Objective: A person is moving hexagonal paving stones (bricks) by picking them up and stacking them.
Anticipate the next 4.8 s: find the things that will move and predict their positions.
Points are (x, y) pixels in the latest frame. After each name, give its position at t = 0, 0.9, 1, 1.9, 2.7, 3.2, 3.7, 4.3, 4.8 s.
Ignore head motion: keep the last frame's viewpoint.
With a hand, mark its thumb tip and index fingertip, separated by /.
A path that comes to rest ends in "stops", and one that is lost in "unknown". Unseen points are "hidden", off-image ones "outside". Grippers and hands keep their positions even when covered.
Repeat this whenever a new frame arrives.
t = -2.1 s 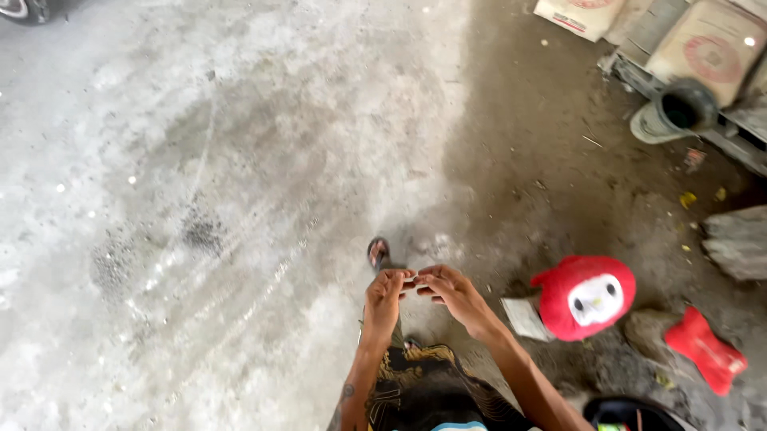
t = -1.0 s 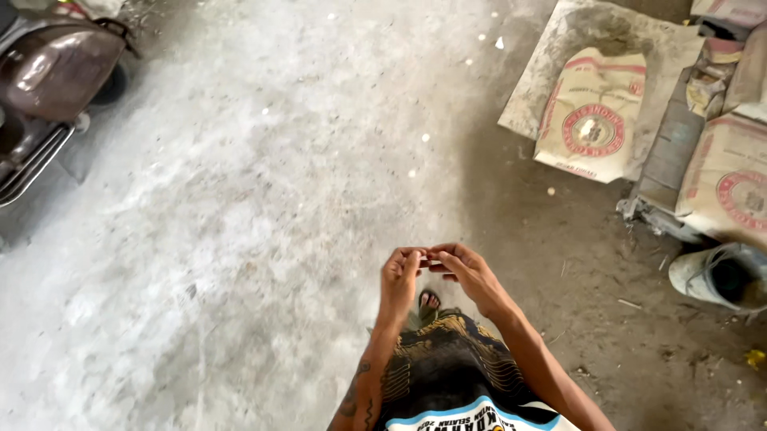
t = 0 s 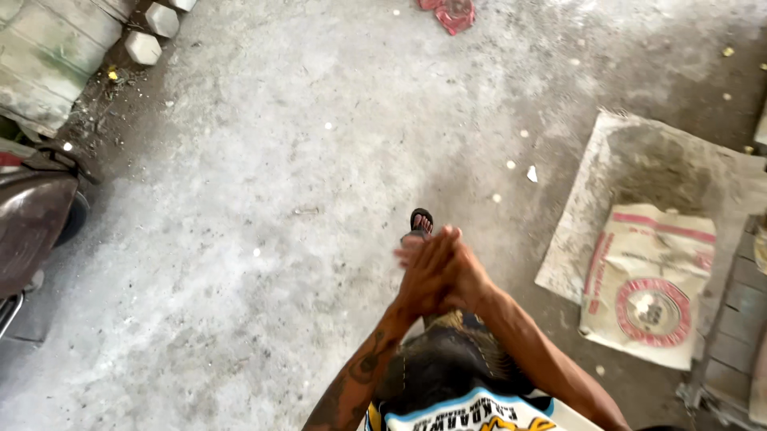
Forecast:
left hand: (462, 300)/(465, 251) outside outside outside outside outside outside outside outside
right hand: (450, 206)/(415, 209) outside outside outside outside outside outside outside outside

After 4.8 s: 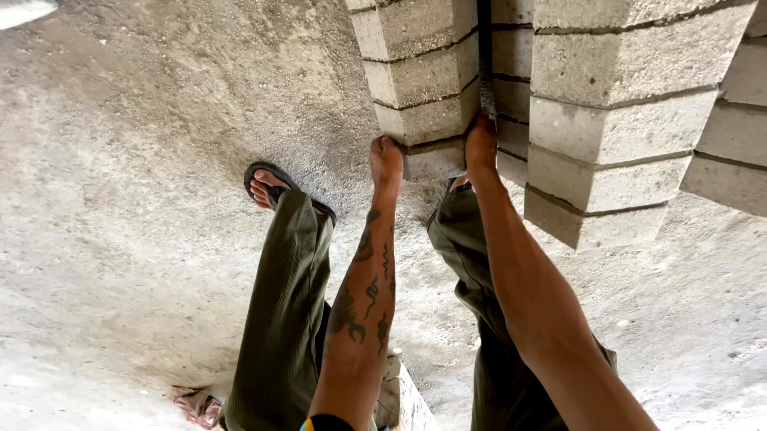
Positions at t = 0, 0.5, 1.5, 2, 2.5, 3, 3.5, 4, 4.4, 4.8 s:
dark hexagonal paving stone: (434, 159) (436, 289) outside outside outside outside outside outside outside outside
left hand: (392, 138)/(397, 138) (354, 328)/(352, 293) outside outside outside outside outside outside outside outside
right hand: (484, 114)/(475, 116) (516, 308)/(516, 290) unknown

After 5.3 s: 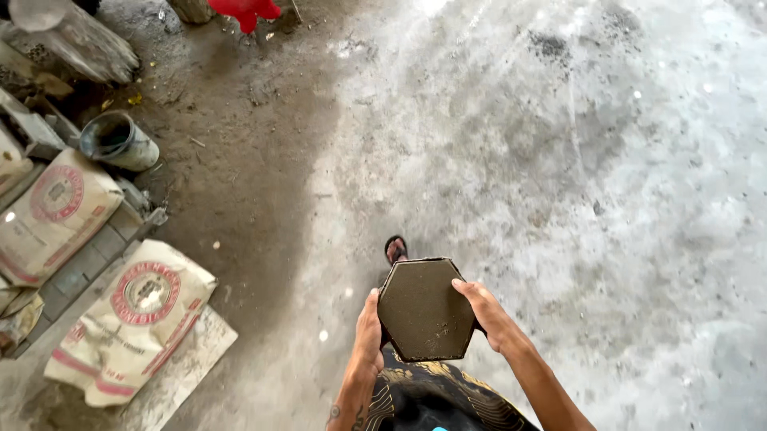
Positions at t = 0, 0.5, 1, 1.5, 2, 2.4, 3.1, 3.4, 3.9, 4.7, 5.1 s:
dark hexagonal paving stone: (425, 309) (430, 99) outside outside outside outside outside outside outside outside outside
left hand: (375, 291)/(392, 289) (383, 88)/(394, 102) outside outside outside outside outside outside outside outside outside
right hand: (455, 281)/(451, 288) (458, 63)/(458, 88) outside outside outside outside outside outside outside outside outside

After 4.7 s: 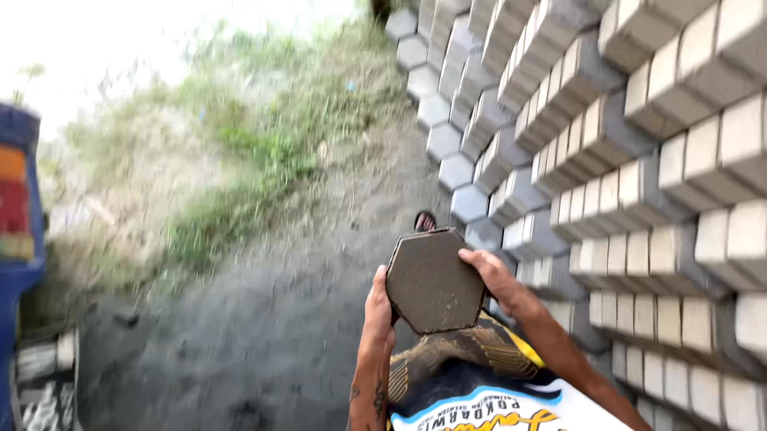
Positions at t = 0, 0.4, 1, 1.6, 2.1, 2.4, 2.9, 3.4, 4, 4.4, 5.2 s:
dark hexagonal paving stone: (435, 281) (430, 94) outside outside outside outside outside outside outside outside outside
left hand: (385, 266)/(401, 276) (379, 69)/(397, 88) outside outside outside outside outside outside outside outside outside
right hand: (460, 249)/(460, 259) (463, 52)/(460, 74) outside outside outside outside outside outside outside outside outside

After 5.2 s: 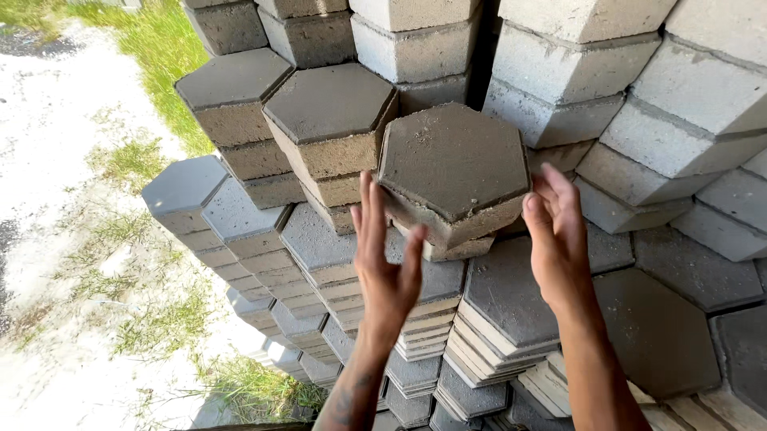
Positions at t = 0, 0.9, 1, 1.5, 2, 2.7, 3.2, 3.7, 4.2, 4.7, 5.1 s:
dark hexagonal paving stone: (453, 170) (452, 175) (454, 172) (456, 145) (454, 140) (444, 180) hidden hidden hidden hidden hidden
left hand: (424, 226)/(375, 181) (428, 245)/(383, 208) (456, 247)/(393, 210) (468, 209)/(402, 175) (450, 218)/(400, 182) outside outside outside unknown
right hand: (529, 202)/(544, 171) (480, 243)/(536, 183) (481, 231)/(501, 182) (479, 195)/(508, 154) (470, 205)/(508, 172) outside/(462, 426) outside outside outside unknown

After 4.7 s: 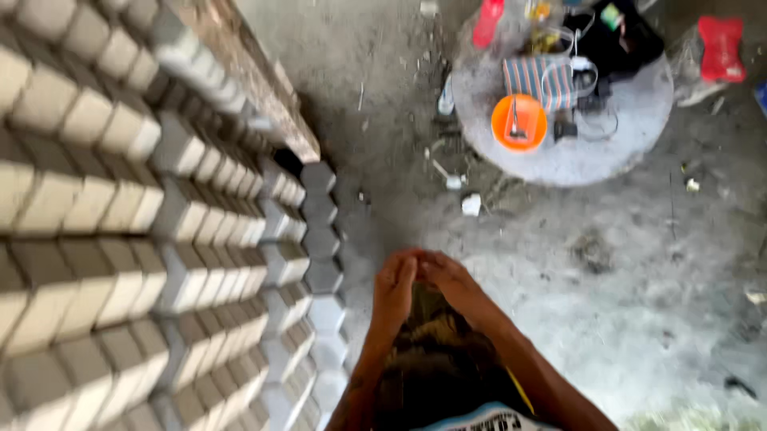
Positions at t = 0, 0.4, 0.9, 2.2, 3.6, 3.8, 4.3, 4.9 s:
left hand: (411, 255)/(423, 249) (401, 61)/(412, 59) outside outside outside outside outside outside
right hand: (419, 260)/(411, 250) (410, 44)/(403, 65) outside outside outside outside outside outside

